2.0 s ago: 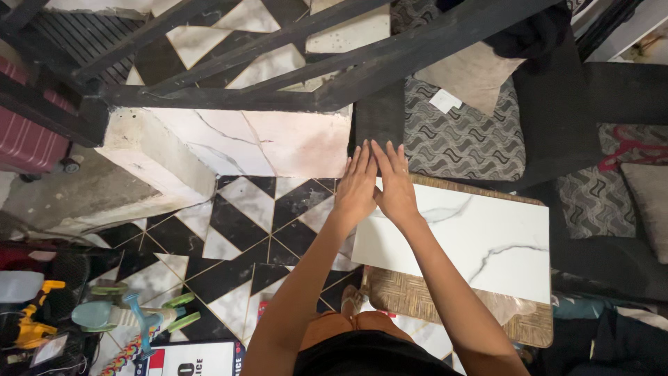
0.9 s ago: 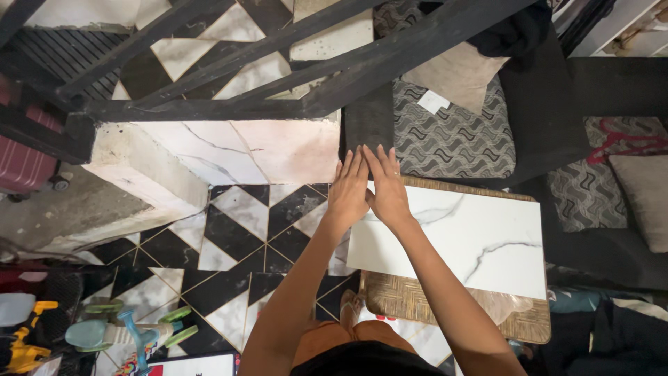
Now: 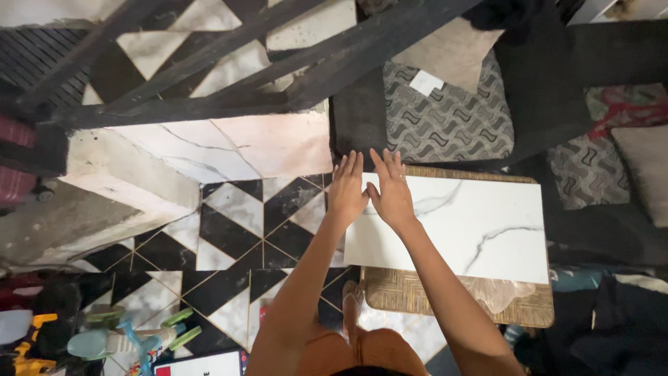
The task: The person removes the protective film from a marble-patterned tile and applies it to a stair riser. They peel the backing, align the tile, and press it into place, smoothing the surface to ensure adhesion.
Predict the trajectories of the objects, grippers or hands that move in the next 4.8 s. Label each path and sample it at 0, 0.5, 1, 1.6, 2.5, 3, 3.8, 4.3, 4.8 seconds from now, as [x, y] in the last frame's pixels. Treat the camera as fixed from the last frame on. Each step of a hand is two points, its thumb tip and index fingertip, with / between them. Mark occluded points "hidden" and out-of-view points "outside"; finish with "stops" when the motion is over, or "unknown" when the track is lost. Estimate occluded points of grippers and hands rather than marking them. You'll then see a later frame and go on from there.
white marble-patterned tile: [447, 226] [446, 226] [457, 215] [472, 199] [353, 131] [352, 228] [347, 237] [338, 245] [339, 242]
left hand: [366, 187]/[358, 154] [357, 199]/[349, 187] [372, 198]/[365, 185] [379, 195]/[382, 179] [308, 186]/[311, 154] [361, 180]/[363, 190] [358, 191]/[361, 191] [360, 195]/[361, 194] [354, 193]/[357, 191]
right hand: [368, 185]/[374, 151] [373, 194]/[372, 172] [380, 186]/[382, 180] [399, 158]/[403, 164] [327, 158]/[327, 163] [374, 183]/[365, 186] [366, 197]/[363, 207] stops

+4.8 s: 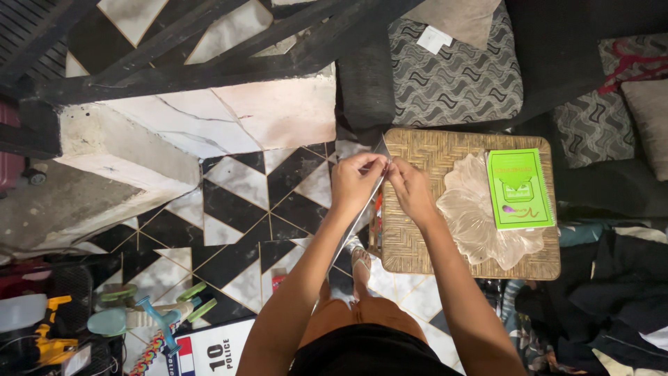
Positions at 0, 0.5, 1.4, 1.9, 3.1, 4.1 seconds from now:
white marble-patterned tile: [363, 209] [363, 202] [358, 203] [356, 215] [364, 207] [337, 208]
left hand: [383, 158]/[384, 157] [381, 161]/[380, 160] [354, 154]/[357, 155] [377, 170]/[370, 163] [357, 160]/[352, 159] [323, 161]/[334, 162]
right hand: [389, 166]/[390, 173] [383, 168]/[385, 171] [388, 150]/[395, 165] [375, 156]/[376, 162] [366, 150]/[375, 145] [348, 169]/[335, 164]

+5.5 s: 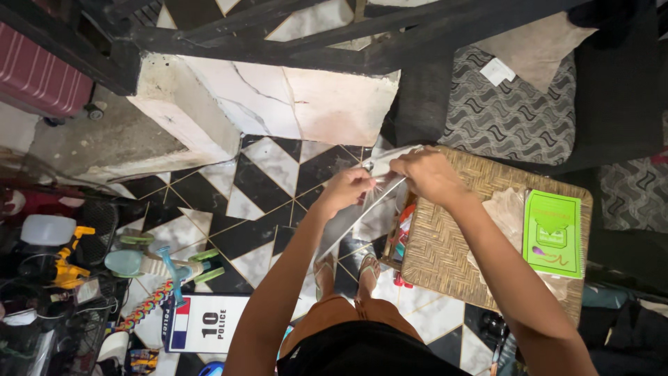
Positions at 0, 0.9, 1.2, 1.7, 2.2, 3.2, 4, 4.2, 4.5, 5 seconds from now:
white marble-patterned tile: [365, 204] [367, 187] [358, 190] [348, 186] [347, 176] [323, 162] [325, 129] [322, 112] [321, 103] [319, 108]
clear plastic backing film: [378, 167] [392, 134] [368, 158] [361, 154] [350, 148] [338, 145] [289, 144] [279, 143] hidden hidden
left hand: [375, 181]/[372, 186] [365, 155]/[365, 161] [355, 170]/[350, 171] [336, 169]/[336, 172] [313, 179]/[326, 168] [299, 158]/[306, 157] [303, 131]/[307, 125] [300, 117]/[302, 105] [293, 92]/[297, 83] [294, 92]/[297, 87]
right hand: [410, 177]/[398, 170] [380, 166]/[375, 157] [380, 180]/[374, 169] [380, 180]/[371, 175] [369, 178]/[364, 170] [331, 140]/[335, 134] [329, 91]/[342, 86] [332, 79]/[343, 73] stops

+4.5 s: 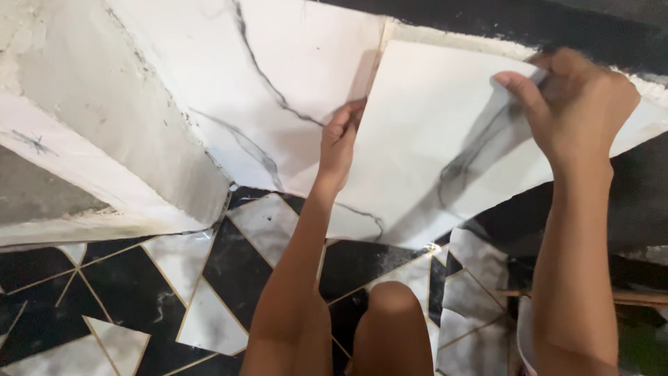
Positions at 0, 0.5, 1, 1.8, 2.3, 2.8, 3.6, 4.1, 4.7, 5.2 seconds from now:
white marble-patterned tile: [433, 146] [432, 158] [434, 156] [443, 153] [441, 163] [442, 183] [424, 199] [444, 188] [503, 225] [514, 252]
clear plastic backing film: hidden hidden hidden hidden [331, 222] [329, 218] [435, 123] [442, 153] [465, 177] [422, 208]
left hand: [359, 117]/[369, 100] [370, 115]/[373, 106] [369, 109]/[373, 100] [374, 109]/[371, 116] [373, 138]/[381, 125] [379, 152]/[383, 124] [406, 120]/[378, 141] [390, 158]/[386, 168] [388, 182]/[380, 184] [374, 214]/[370, 216]
right hand: [506, 84]/[540, 77] [503, 77]/[544, 71] [499, 71]/[541, 72] [491, 71]/[539, 68] [501, 73]/[546, 68] [522, 96]/[541, 100] [504, 164]/[528, 155] [562, 170]/[570, 176] [593, 197]/[595, 198] [615, 209]/[622, 216]

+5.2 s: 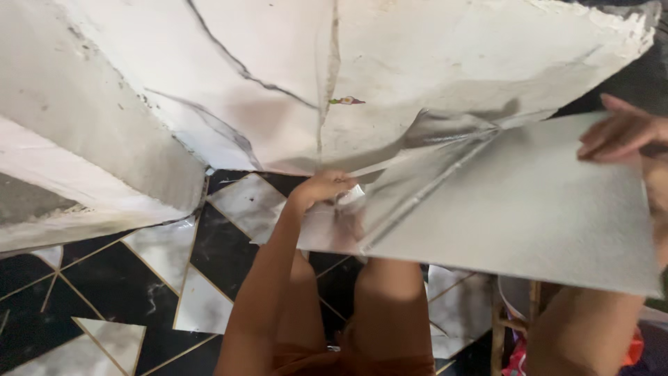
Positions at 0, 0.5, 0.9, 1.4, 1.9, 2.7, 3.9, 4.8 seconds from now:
white marble-patterned tile: [491, 204] [479, 216] [464, 221] [470, 201] [464, 201] [472, 203] [467, 203] [460, 208]
clear plastic backing film: [402, 172] [389, 207] [381, 202] [346, 202] [318, 213] [326, 236] [312, 221] [273, 208]
left hand: [355, 183]/[353, 186] [406, 152]/[392, 167] [379, 150]/[372, 151] [317, 162]/[314, 166] [264, 185]/[259, 187] [327, 176]/[338, 172] [308, 199]/[304, 198] [375, 262]/[360, 259]
right hand: [582, 151]/[588, 157] [541, 140]/[555, 156] [535, 143]/[547, 158] [578, 153]/[578, 157] [575, 160]/[576, 163] [567, 157]/[568, 159] [377, 164]/[378, 161] [366, 162]/[365, 156]

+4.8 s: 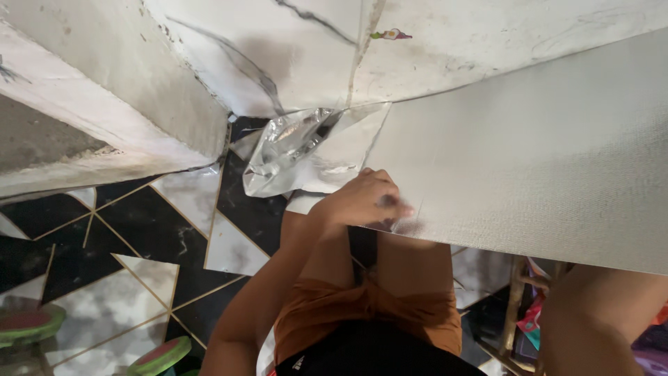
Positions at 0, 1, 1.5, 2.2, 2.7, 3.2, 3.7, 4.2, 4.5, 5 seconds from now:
white marble-patterned tile: [501, 162] [485, 156] [493, 166] [512, 134] [526, 99] [473, 70] [454, 56] [460, 25] [457, 23] [464, 39]
clear plastic backing film: [313, 151] [321, 157] [329, 158] [298, 150] stops
left hand: [408, 213]/[391, 211] [314, 180]/[309, 179] [307, 151]/[302, 154] [389, 190]/[387, 163] [379, 161]/[371, 157] [364, 133]/[344, 109] outside outside outside outside
right hand: [401, 109]/[401, 103] [407, 93]/[406, 82] [408, 95]/[406, 83] [475, 90]/[475, 72] [571, 58]/[572, 33] [650, 0]/outside outside outside outside outside

